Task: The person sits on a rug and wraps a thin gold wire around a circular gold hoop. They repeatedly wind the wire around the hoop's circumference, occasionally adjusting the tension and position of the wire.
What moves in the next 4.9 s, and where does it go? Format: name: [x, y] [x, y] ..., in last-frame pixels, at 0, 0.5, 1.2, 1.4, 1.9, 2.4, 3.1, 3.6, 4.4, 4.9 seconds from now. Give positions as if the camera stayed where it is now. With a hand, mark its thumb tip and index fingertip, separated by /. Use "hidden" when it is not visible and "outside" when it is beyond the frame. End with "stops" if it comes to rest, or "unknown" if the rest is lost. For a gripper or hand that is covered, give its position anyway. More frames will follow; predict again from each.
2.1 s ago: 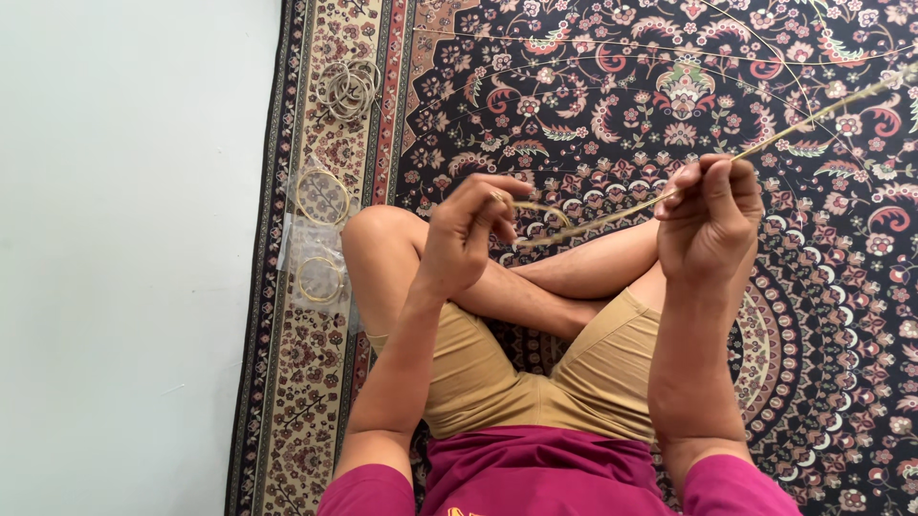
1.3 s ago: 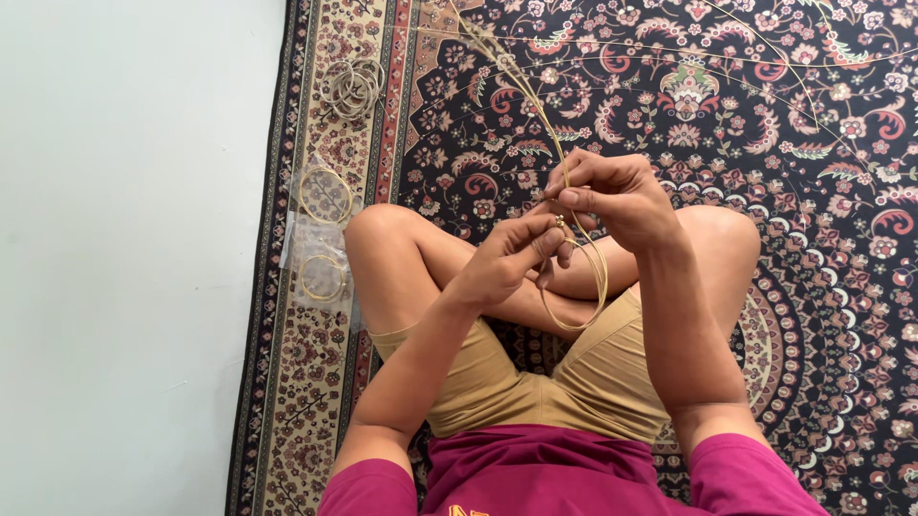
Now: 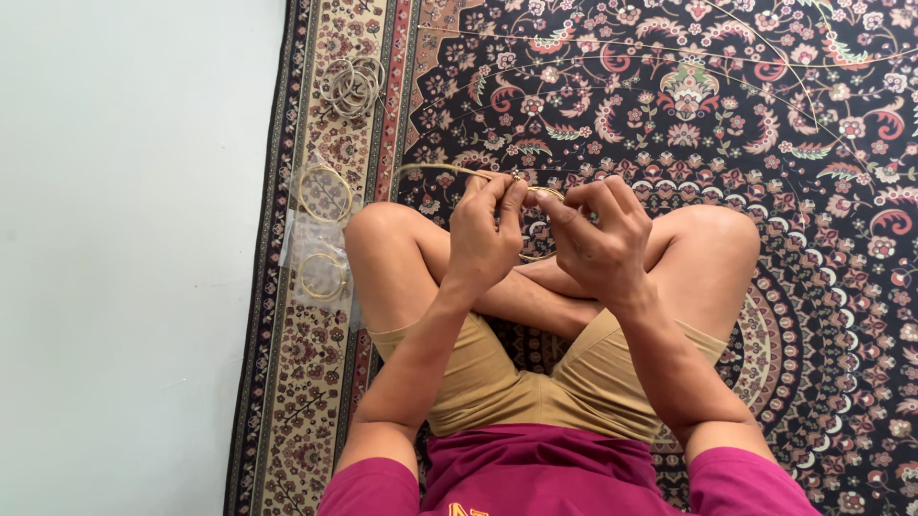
coil of gold wire: [542, 219] [541, 218] [537, 217] [537, 218] [536, 227] [540, 225] [534, 226] [527, 226] [559, 248] [575, 256]
left hand: [519, 180]/[529, 201] [519, 180]/[528, 203] [516, 182]/[531, 199] [522, 184]/[531, 206] [530, 189]/[531, 221] [538, 189]/[545, 218] [523, 188]/[528, 219] [518, 190]/[526, 216] [555, 241]/[563, 237] [590, 264]/[582, 254]
right hand: [558, 194]/[540, 196] [555, 189]/[535, 197] [543, 192]/[535, 201] [551, 189]/[548, 198] [554, 206]/[554, 215] [566, 220]/[555, 229] [640, 197]/[639, 208] [741, 163]/[727, 171] [657, 86]/[658, 98] [517, 150]/[519, 158]

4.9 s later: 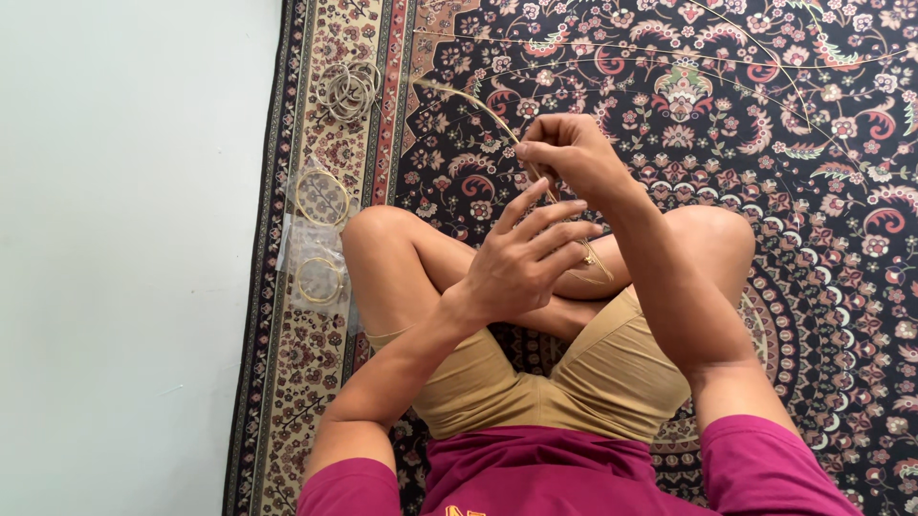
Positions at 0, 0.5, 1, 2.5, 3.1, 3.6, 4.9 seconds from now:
coil of gold wire: [577, 255] [544, 187] [551, 172] [472, 144] [489, 148] [525, 170] [551, 200]
left hand: [592, 262]/[584, 253] [512, 173]/[521, 193] [516, 161]/[533, 197] [444, 139]/[465, 161] [451, 142]/[480, 145] [473, 156]/[494, 168] [508, 183]/[524, 214]
right hand: [517, 150]/[520, 159] [611, 174]/[609, 179] [524, 201]/[536, 195] [560, 251]/[556, 243] [543, 256]/[528, 249] [557, 227]/[546, 218] [546, 226]/[552, 227]

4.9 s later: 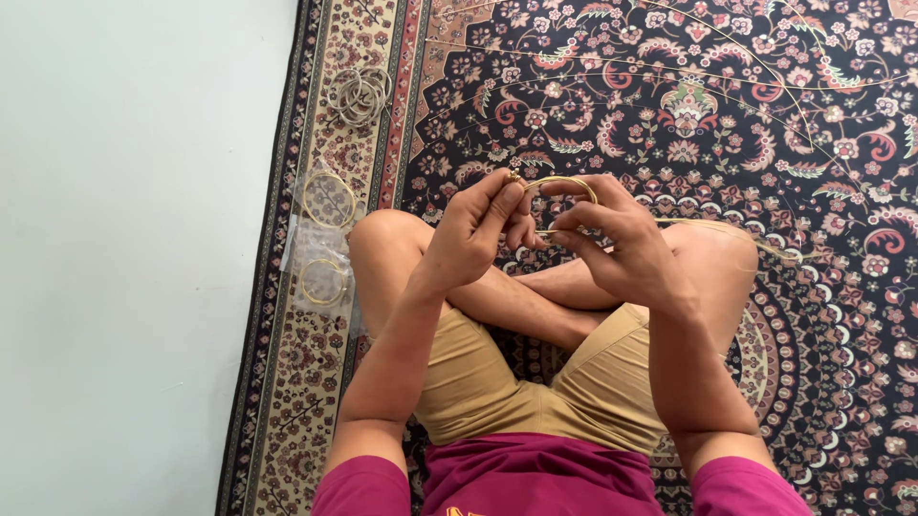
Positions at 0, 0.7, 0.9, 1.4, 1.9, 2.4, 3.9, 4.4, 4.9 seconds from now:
coil of gold wire: [559, 206] [560, 200] [555, 199] [538, 180] [496, 152] [475, 150] [559, 215] [554, 201] [549, 204]
left hand: [518, 187]/[533, 219] [508, 164]/[524, 182] [514, 163]/[521, 179] [504, 155]/[520, 178] [450, 139]/[477, 149] [431, 149]/[458, 151] [534, 177]/[544, 205] [527, 168]/[538, 195] [519, 168]/[535, 194]
right hand: [553, 232]/[559, 233] [549, 242]/[545, 241] [552, 242]/[548, 241] [541, 224]/[548, 219] [548, 225]/[557, 228] [553, 255]/[565, 190] [577, 170]/[580, 166] [559, 192]/[565, 182] [563, 205]/[567, 197]

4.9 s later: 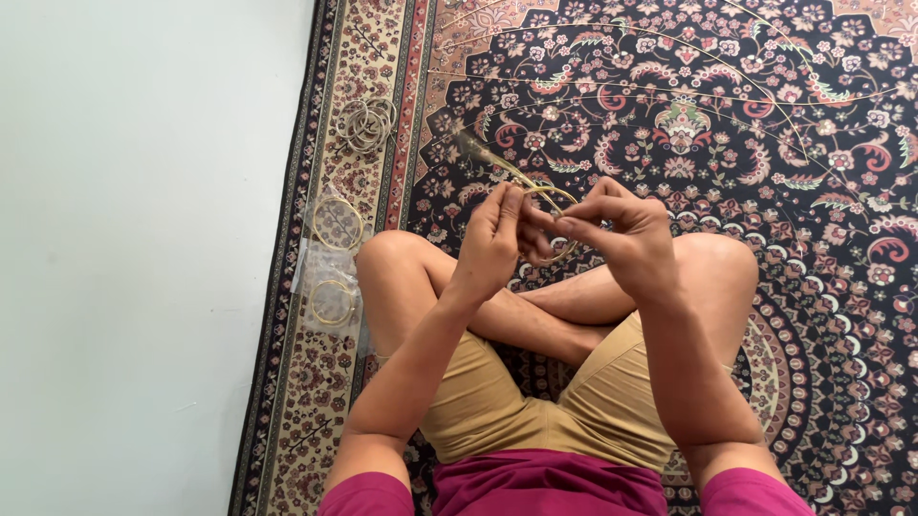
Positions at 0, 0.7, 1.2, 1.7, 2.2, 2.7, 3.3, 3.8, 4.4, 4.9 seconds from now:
coil of gold wire: [546, 224] [517, 193] [506, 191] [525, 208] [558, 247] [554, 250] [536, 217] [542, 218] [553, 240] [549, 239]
left hand: [516, 190]/[533, 215] [468, 179]/[492, 194] [456, 188]/[478, 197] [472, 182]/[496, 201] [528, 204]/[545, 233] [535, 208]/[547, 244] [511, 176]/[524, 208] [520, 180]/[531, 214] [532, 201]/[543, 234] [530, 202]/[538, 233]
right hand: [560, 225]/[563, 216] [615, 209]/[611, 211] [651, 203]/[646, 200] [652, 193]/[652, 191] [598, 197]/[596, 193] [559, 223]/[554, 216] [552, 216]/[548, 214] [554, 203]/[557, 207] [583, 230]/[584, 242] [647, 226]/[631, 249]

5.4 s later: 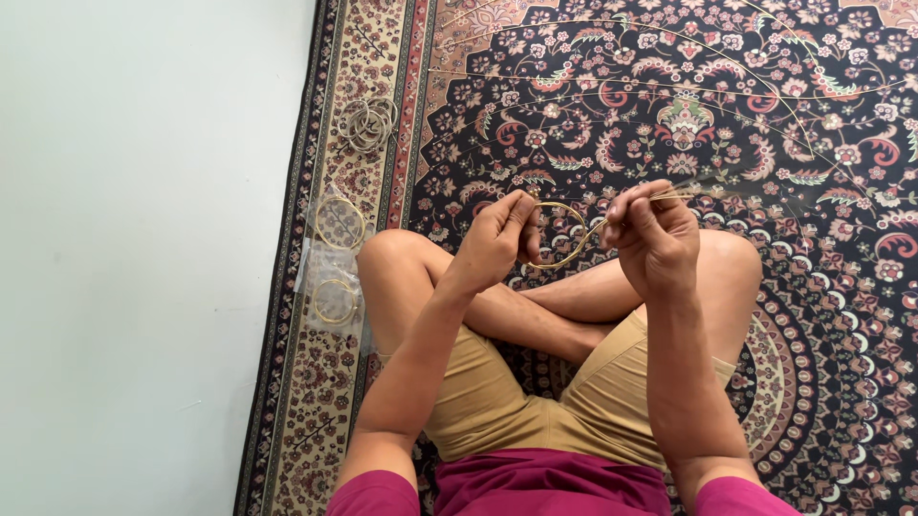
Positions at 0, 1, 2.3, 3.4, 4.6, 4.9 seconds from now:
left hand: [530, 201]/[542, 228] [554, 212]/[552, 221] [540, 199]/[533, 231] [546, 217]/[546, 248] [543, 220]/[556, 215] [552, 213]/[559, 210]
right hand: [644, 201]/[633, 201] [588, 204]/[588, 197] [552, 206]/[548, 213] [602, 205]/[600, 206] [659, 187]/[649, 179] [648, 185]/[636, 181]

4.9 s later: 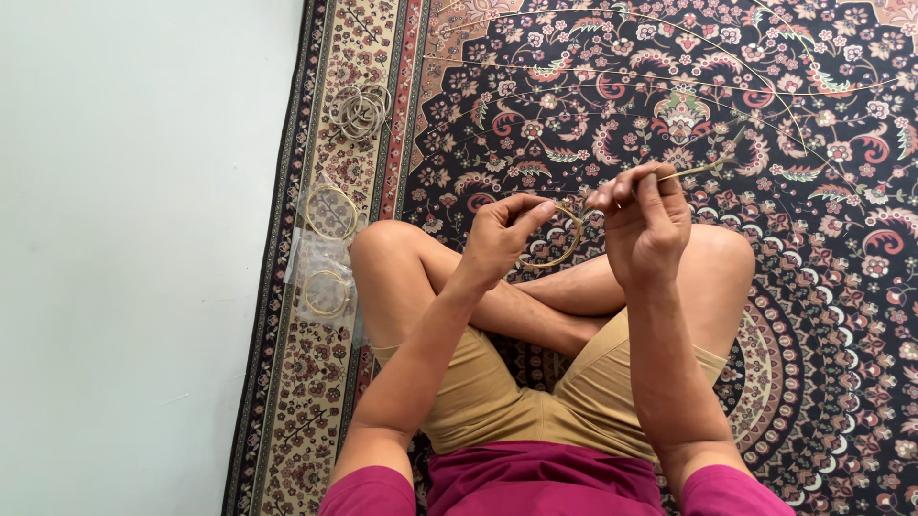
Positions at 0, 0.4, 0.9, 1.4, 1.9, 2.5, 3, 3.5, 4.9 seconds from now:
coil of gold wire: [549, 234] [546, 233] [546, 232] [552, 234] [555, 235] [552, 235] [549, 230] [556, 231] [575, 210]
right hand: [650, 178]/[639, 174] [594, 199]/[597, 181] [562, 206]/[553, 201] [572, 212]/[569, 207] [575, 205]/[567, 198] [578, 202]/[567, 197] [575, 197]/[555, 194] [572, 194]/[562, 189] [546, 244]/[548, 232]

